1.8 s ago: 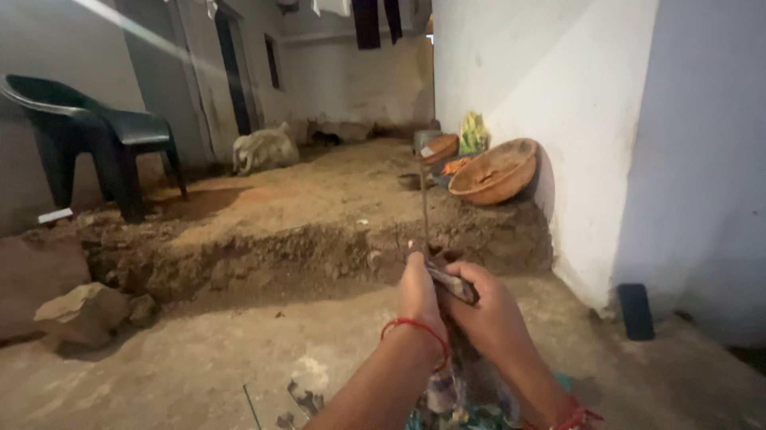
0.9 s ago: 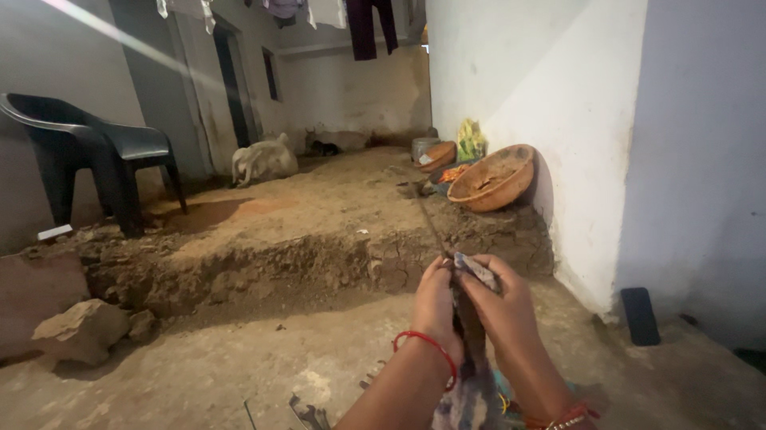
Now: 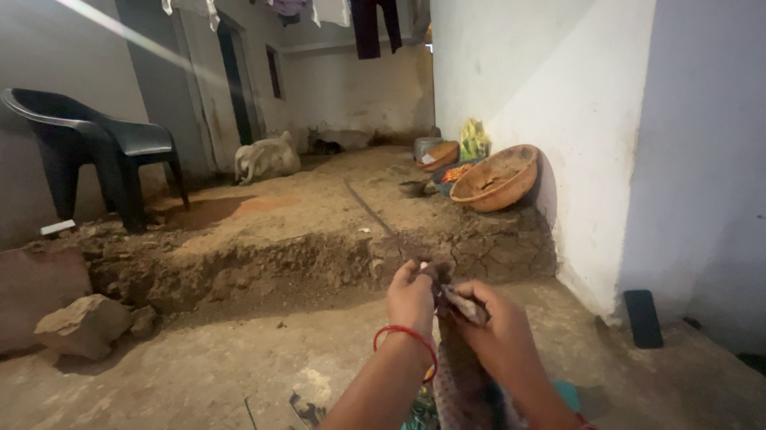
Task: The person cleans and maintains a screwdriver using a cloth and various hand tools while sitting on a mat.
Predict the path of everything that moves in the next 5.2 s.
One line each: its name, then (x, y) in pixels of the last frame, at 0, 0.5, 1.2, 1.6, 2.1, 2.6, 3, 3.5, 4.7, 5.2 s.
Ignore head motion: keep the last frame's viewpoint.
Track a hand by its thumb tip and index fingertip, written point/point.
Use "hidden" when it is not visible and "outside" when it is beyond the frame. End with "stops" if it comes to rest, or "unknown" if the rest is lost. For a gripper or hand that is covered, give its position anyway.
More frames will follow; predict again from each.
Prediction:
long rusty screwdriver: (399, 245) (417, 251) (442, 276) (452, 283) (433, 255) (365, 190) (345, 262) (381, 261) (376, 272) (397, 257)
checked grey cloth: (461, 364) (463, 363) (482, 350) (480, 344) (456, 331) (416, 288) (375, 345) (407, 345) (406, 366) (419, 340)
left hand: (425, 275)/(422, 263) (438, 281)/(445, 271) (416, 272)/(434, 290) (417, 262)/(447, 298) (406, 232)/(439, 284) (336, 228)/(390, 238) (293, 307)/(351, 295) (331, 291)/(367, 297) (326, 299)/(376, 314) (378, 302)/(393, 298)
right hand: (453, 318)/(456, 295) (457, 322)/(450, 307) (483, 293)/(482, 283) (484, 281)/(479, 256) (462, 265)/(455, 243) (372, 214)/(372, 204) (348, 285)/(344, 285) (379, 269)/(376, 259) (372, 308)/(366, 299) (400, 270)/(408, 262)

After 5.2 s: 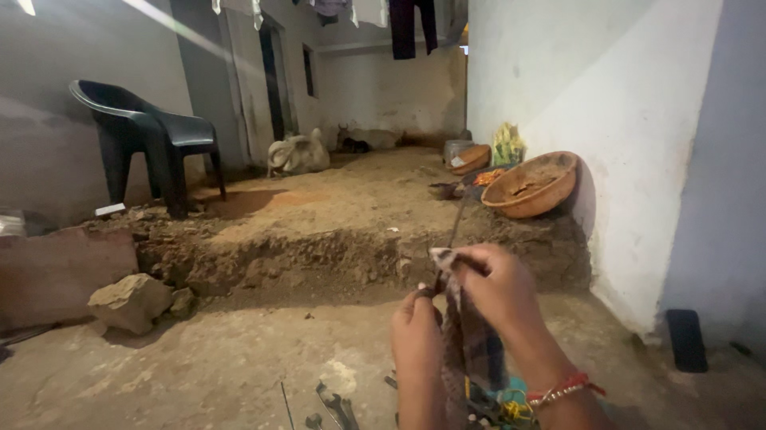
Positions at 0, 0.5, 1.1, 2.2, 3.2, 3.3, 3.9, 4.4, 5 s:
long rusty screwdriver: (448, 253) (457, 256) (457, 259) (441, 256) (445, 261) (448, 256) (448, 261) (439, 252) (432, 265)
checked grey cloth: (469, 338) (474, 339) (472, 343) (455, 351) (454, 329) (457, 329) (462, 335) (451, 352) (454, 369)
left hand: (426, 297)/(440, 294) (428, 292)/(437, 301) (381, 282)/(428, 292) (375, 281)/(416, 311) (398, 277)/(409, 300) (409, 288)/(410, 308) (418, 301)/(411, 296) (409, 301)/(401, 304) (408, 301)/(400, 304)
right hand: (452, 266)/(459, 259) (459, 261)/(461, 253) (457, 266)/(455, 254) (429, 280)/(428, 269) (448, 249)/(448, 250) (445, 251)/(447, 250) (453, 256)/(457, 246) (431, 278)/(426, 265) (425, 291)/(422, 283)

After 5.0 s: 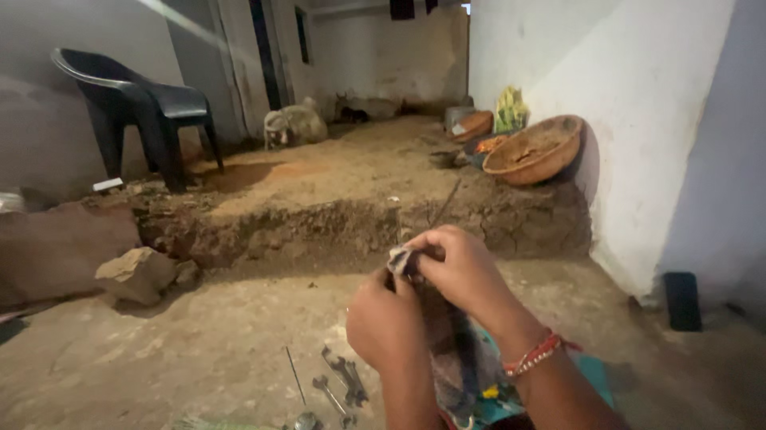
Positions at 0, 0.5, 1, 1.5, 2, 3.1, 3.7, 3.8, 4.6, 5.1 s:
long rusty screwdriver: (424, 233) (425, 249) (430, 246) (434, 264) (445, 267) (417, 287) (405, 300) (405, 294) (413, 287) (411, 285)
checked grey cloth: (445, 334) (443, 319) (446, 320) (453, 321) (477, 323) (471, 347) (465, 348) (458, 346) (463, 349) (472, 353)
left hand: (399, 269)/(391, 272) (402, 276)/(393, 281) (405, 280)/(390, 277) (422, 274)/(402, 282) (430, 280)/(420, 283) (411, 289)/(402, 298) (409, 298)/(401, 303) (407, 293)/(399, 300) (407, 296)/(399, 297) (407, 292)/(402, 287)
right hand: (416, 259)/(414, 251) (426, 261)/(416, 247) (436, 247)/(428, 233) (447, 238)/(454, 224) (465, 234)/(463, 231) (436, 260)/(431, 264) (416, 271)/(415, 268) (412, 279)/(409, 279) (427, 257)/(429, 252) (414, 265)/(414, 261)

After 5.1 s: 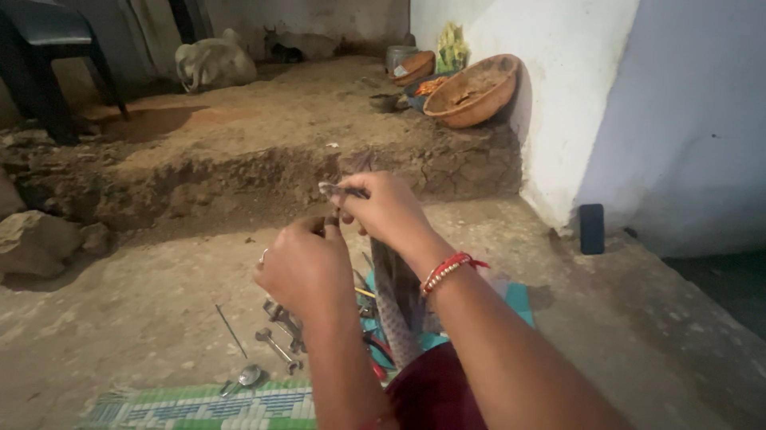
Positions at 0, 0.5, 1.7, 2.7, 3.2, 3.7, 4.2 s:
long rusty screwdriver: (333, 219) (353, 220) (338, 244) (334, 251) (328, 273) (318, 279) (317, 280)
checked grey cloth: (396, 281) (394, 275) (403, 280) (398, 271) (405, 263) (389, 266) (397, 253)
left hand: (328, 226)/(323, 222) (346, 231)/(342, 234) (353, 226)/(343, 227) (357, 226)/(342, 226) (353, 226)/(350, 228) (352, 225)/(345, 223) (356, 227)/(349, 221)
right hand: (334, 197)/(336, 195) (357, 183)/(364, 175) (361, 204)/(369, 198) (370, 184)/(381, 178) (373, 186)/(377, 180) (370, 186)/(377, 181) (367, 188)/(374, 183)

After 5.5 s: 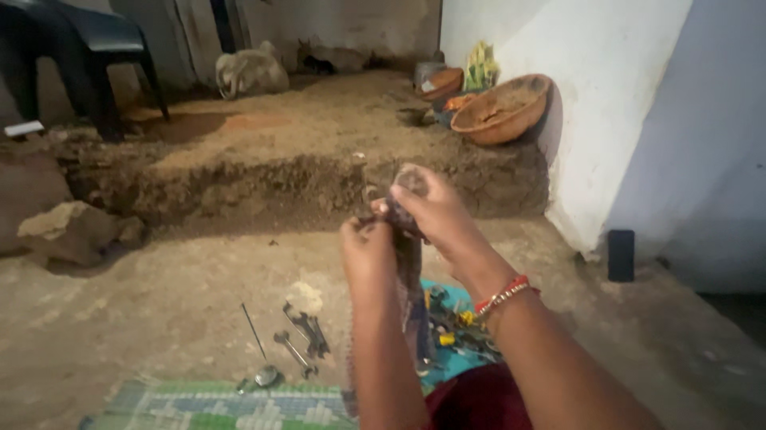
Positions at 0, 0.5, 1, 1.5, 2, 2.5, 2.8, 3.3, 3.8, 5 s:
long rusty screwdriver: (376, 217) (415, 223) (407, 214) (393, 194) (423, 204) (453, 215) (459, 213) (519, 247) (477, 232) (467, 225)
checked grey cloth: (407, 272) (437, 252) (420, 269) (419, 283) (444, 307) (489, 295) (508, 266) (546, 271) (496, 270) (458, 296)
left hand: (381, 215)/(372, 208) (406, 228)/(392, 214) (391, 232)/(374, 217) (378, 224)/(359, 214) (428, 134)/(420, 97) (429, 220)/(425, 222) (449, 231)/(437, 238) (484, 254)/(472, 265) (473, 236)/(466, 251) (435, 204)/(465, 240)
right hand: (396, 189)/(396, 174) (448, 173)/(446, 175) (417, 185)/(424, 176) (391, 208)/(396, 199) (402, 225)/(401, 204) (458, 230)/(453, 215) (486, 205)/(489, 185) (612, 212)/(610, 207) (503, 219)/(502, 200) (485, 220)/(493, 200)

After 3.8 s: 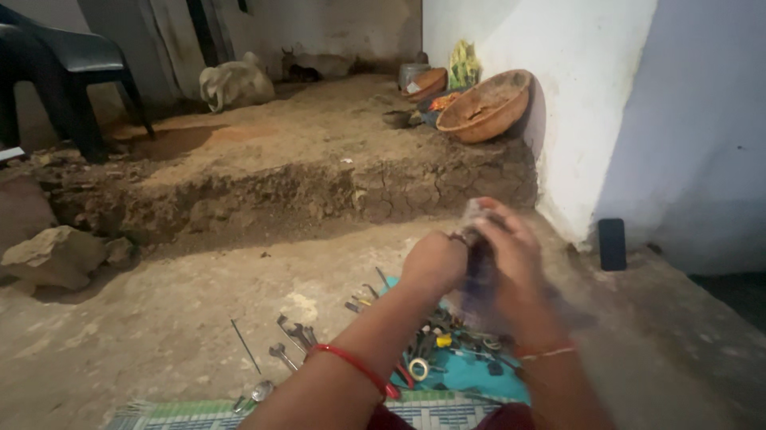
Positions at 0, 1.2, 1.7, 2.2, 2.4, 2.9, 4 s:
long rusty screwdriver: (461, 236) (448, 231) (435, 232) (433, 235) (450, 226) (454, 224) (461, 236)
checked grey cloth: (481, 275) (441, 304) (451, 310) (441, 315) (465, 312) (473, 301) (509, 309)
left hand: (457, 241)/(452, 255) (417, 211)/(449, 245) (405, 206)/(442, 235) (399, 201)/(445, 236) (402, 205)/(449, 234) (395, 192)/(462, 224) (418, 215)/(460, 239)
right hand: (485, 223)/(483, 204) (465, 226)/(472, 205) (449, 241)/(449, 217) (448, 240)/(443, 213) (469, 226)/(469, 200) (479, 230)/(474, 202) (484, 245)/(474, 214)

